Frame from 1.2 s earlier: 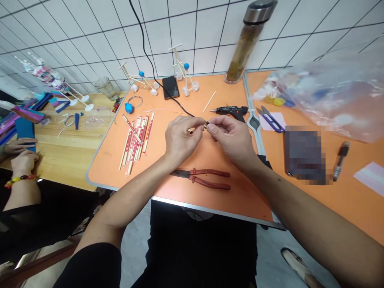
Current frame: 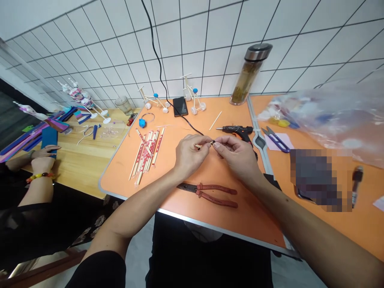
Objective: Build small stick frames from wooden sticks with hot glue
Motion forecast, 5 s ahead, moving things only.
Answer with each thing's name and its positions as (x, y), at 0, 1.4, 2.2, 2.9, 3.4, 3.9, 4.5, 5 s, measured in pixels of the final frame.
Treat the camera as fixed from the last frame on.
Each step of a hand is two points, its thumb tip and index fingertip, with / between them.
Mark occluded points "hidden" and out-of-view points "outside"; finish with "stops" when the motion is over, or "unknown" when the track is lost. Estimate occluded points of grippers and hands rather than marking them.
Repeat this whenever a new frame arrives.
small V-shaped wooden stick frame: (208, 145) (210, 145) (211, 145) (213, 146) (212, 147) (211, 146) (204, 151) (204, 150)
left hand: (208, 145)/(213, 145) (209, 144)/(212, 144) (216, 145)/(213, 143) (217, 146)/(214, 144) (217, 148)/(212, 145) (211, 141)/(208, 140) (190, 104)/(188, 103) (140, 95)/(142, 95)
right hand: (210, 146)/(214, 145) (211, 143)/(214, 146) (212, 144)/(214, 145) (213, 145)/(214, 141) (213, 145)/(214, 144) (212, 146)/(215, 145) (205, 153)/(207, 153) (207, 153)/(208, 155)

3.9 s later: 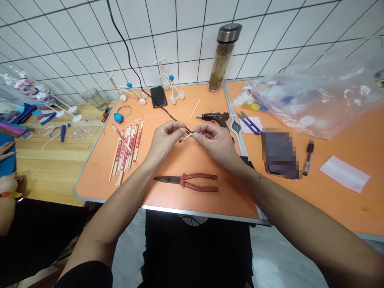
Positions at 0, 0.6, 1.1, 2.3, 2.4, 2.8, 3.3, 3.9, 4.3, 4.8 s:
small V-shaped wooden stick frame: (189, 135) (183, 141) (184, 140) (183, 140) (183, 140) (184, 140) (183, 141) (184, 139) stops
stick tricycle model with blue seat: (128, 90) (128, 90) (128, 90) (116, 93) (108, 94) (109, 93) (177, 61) (190, 54) (194, 45) (190, 52)
left hand: (188, 130)/(186, 129) (165, 92)/(163, 91) (109, 85)/(112, 84) (107, 90)/(108, 93) (101, 91)/(100, 92) (97, 86)/(96, 91) (165, 50)/(165, 59) (181, 50)/(179, 52) (187, 36)/(182, 43) (182, 49)/(180, 51)
right hand: (191, 135)/(193, 134) (184, 143)/(187, 143) stops

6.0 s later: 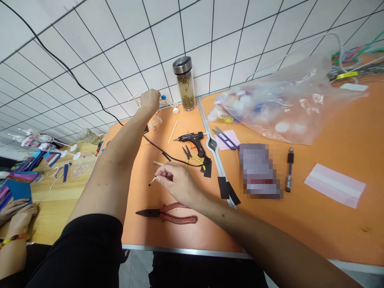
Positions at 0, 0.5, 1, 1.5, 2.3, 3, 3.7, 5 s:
small V-shaped wooden stick frame: (157, 171) (157, 171) (157, 171) (156, 172) (162, 165) stops
stick tricycle model with blue seat: (163, 103) (162, 102) (165, 102) (163, 103) (154, 113) stops
left hand: (152, 103)/(157, 100) (152, 102)/(157, 100) (155, 100)/(158, 99) (149, 101)/(155, 99) (164, 165)/(163, 165) (164, 167)/(166, 169) stops
right hand: (158, 177)/(157, 181) (158, 177)/(158, 180) (158, 177)/(157, 181) (159, 177)/(159, 181) (161, 166)/(168, 163) stops

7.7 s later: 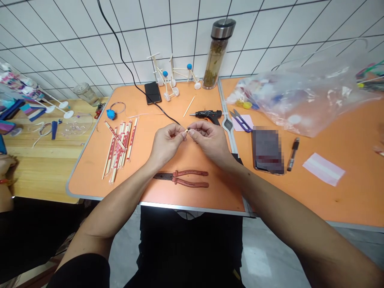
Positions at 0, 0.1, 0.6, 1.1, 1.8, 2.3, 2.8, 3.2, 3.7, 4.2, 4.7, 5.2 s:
left hand: (187, 132)/(186, 135) (186, 132)/(186, 136) (188, 132)/(186, 136) (191, 131)/(186, 136) (189, 131)/(187, 137) (189, 131)/(186, 139) (189, 132)/(187, 138) (189, 131)/(185, 141) (191, 132)/(187, 144) (190, 131)/(185, 129) (186, 133)/(189, 133) (184, 131)/(185, 130)

